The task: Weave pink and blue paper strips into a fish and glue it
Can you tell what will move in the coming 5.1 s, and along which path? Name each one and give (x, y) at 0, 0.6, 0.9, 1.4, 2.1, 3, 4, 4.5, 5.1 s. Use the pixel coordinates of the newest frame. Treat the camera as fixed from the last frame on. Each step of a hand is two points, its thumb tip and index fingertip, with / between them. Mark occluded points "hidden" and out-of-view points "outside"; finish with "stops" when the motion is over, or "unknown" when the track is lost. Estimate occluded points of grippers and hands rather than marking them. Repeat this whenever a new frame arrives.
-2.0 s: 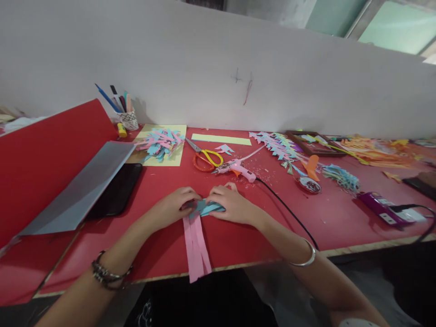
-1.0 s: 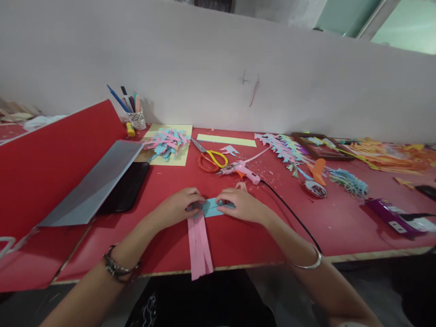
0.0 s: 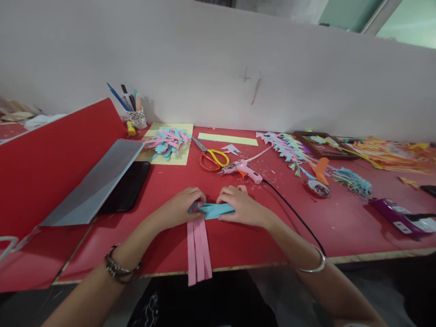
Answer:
woven pink and blue paper strips: (202, 219) (201, 212) (200, 210) (202, 209) (201, 214) (203, 213) (206, 216) stops
left hand: (201, 214)/(204, 207) (200, 204)/(207, 189) (200, 202)/(206, 188) (201, 204)/(207, 189) (205, 208)/(209, 190) (207, 207)/(207, 209) (202, 208)/(211, 206) (206, 210)/(209, 206) (204, 213)/(206, 210)
right hand: (218, 218)/(217, 210) (221, 209)/(217, 189) (228, 198)/(223, 181) (228, 197)/(225, 180) (218, 193)/(223, 173) (230, 194)/(224, 187) (236, 201)/(234, 196) (234, 194)/(227, 193) (205, 183)/(211, 195)

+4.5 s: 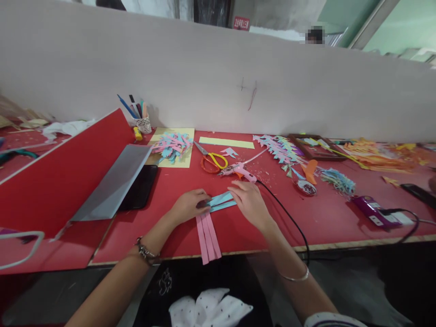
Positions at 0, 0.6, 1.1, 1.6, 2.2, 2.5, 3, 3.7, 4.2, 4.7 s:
pink hot glue gun: (239, 170) (239, 170) (239, 170) (237, 168) (240, 166) (234, 180) (230, 187) (230, 187) (238, 186) (250, 184)
left hand: (208, 206)/(211, 203) (206, 209)/(207, 206) (203, 201)/(207, 205) (198, 196)/(203, 209) (197, 195)/(200, 206) (195, 196)/(197, 207) stops
right hand: (232, 192)/(226, 192) (207, 184)/(212, 194) (244, 176)/(242, 176) (245, 176)/(243, 174) (241, 182)/(247, 169) (235, 193)/(241, 182) (233, 198)/(235, 187) (236, 196)/(236, 188) (245, 194)/(244, 187) (258, 194)/(256, 186)

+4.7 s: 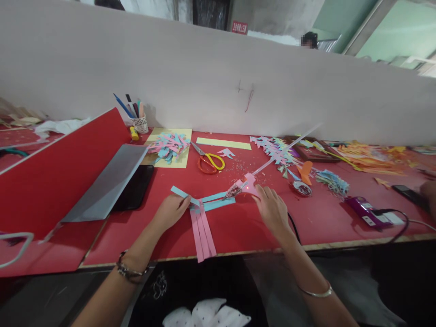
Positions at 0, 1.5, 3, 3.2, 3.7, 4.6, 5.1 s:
pink hot glue gun: (246, 185) (241, 174) stops
left hand: (190, 196)/(192, 209) (196, 206)/(197, 207) (205, 224)/(207, 211) (205, 224)/(208, 211) (204, 225)/(209, 214) (205, 224)/(209, 213) (198, 209)/(202, 201)
right hand: (255, 195)/(253, 187) (238, 193)/(236, 190) (233, 210)/(225, 206) (233, 211)/(225, 207) (235, 211)/(228, 209) (225, 210)/(229, 200) (231, 209)/(226, 198)

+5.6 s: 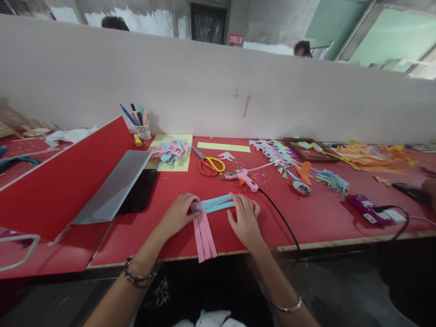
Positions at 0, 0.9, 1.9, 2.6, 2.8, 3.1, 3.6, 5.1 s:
woven pink and blue paper strips: (204, 213) (185, 165) (201, 207) (198, 207) (195, 208) (196, 213) stops
pink hot glue gun: (242, 176) (242, 176) (253, 166) (255, 166) (255, 166) (252, 170) (246, 177) (246, 177)
left hand: (198, 211)/(200, 203) (179, 178)/(181, 179) (204, 216)/(205, 213) (199, 212)/(199, 213) (196, 211)/(198, 209) (196, 215)/(199, 215) (196, 217)/(201, 218) (199, 218)/(204, 220)
right hand: (233, 209)/(229, 196) (239, 208)/(236, 197) (256, 177)/(253, 177) (257, 176)/(256, 175) (256, 175)/(255, 176) (254, 179)/(253, 178) (219, 204)/(212, 200) (219, 195)/(222, 196)

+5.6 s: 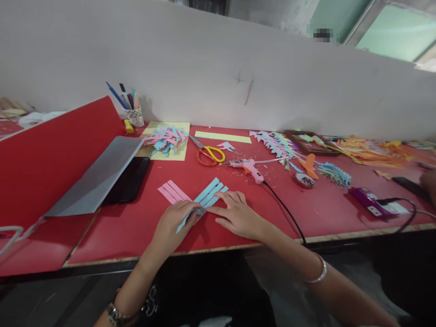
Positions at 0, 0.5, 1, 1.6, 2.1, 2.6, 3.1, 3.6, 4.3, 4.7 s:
pink hot glue gun: (248, 166) (248, 166) (258, 155) (236, 188) (234, 191) (236, 191) (245, 189) (256, 185) (267, 180) (261, 159)
left hand: (198, 210)/(203, 212) (201, 210)/(205, 213) (191, 206)/(194, 205) (192, 208)/(195, 210) stops
right hand: (214, 219)/(205, 211) (254, 172)/(254, 172) (261, 165)/(259, 161) (235, 204)/(240, 191) (237, 206)/(238, 194) (242, 203)/(242, 193) (251, 200)/(249, 191) (261, 197)/(258, 187) (273, 192)/(270, 182) (259, 169)/(263, 162)

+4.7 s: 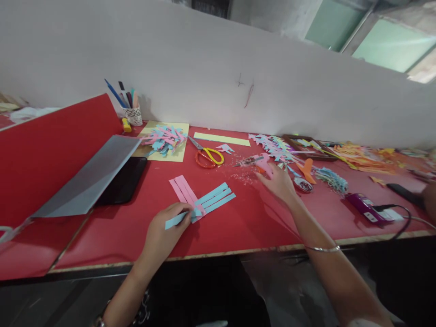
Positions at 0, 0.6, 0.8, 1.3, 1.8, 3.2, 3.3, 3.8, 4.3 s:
pink hot glue gun: (260, 163) (244, 166) stops
right hand: (257, 173)/(261, 166) (245, 171)/(246, 168) (226, 188)/(222, 179) (211, 189)/(210, 183) (230, 189)/(227, 190) (216, 223)/(210, 210) (219, 220)/(214, 207) (236, 203)/(231, 196) (249, 197)/(241, 197)

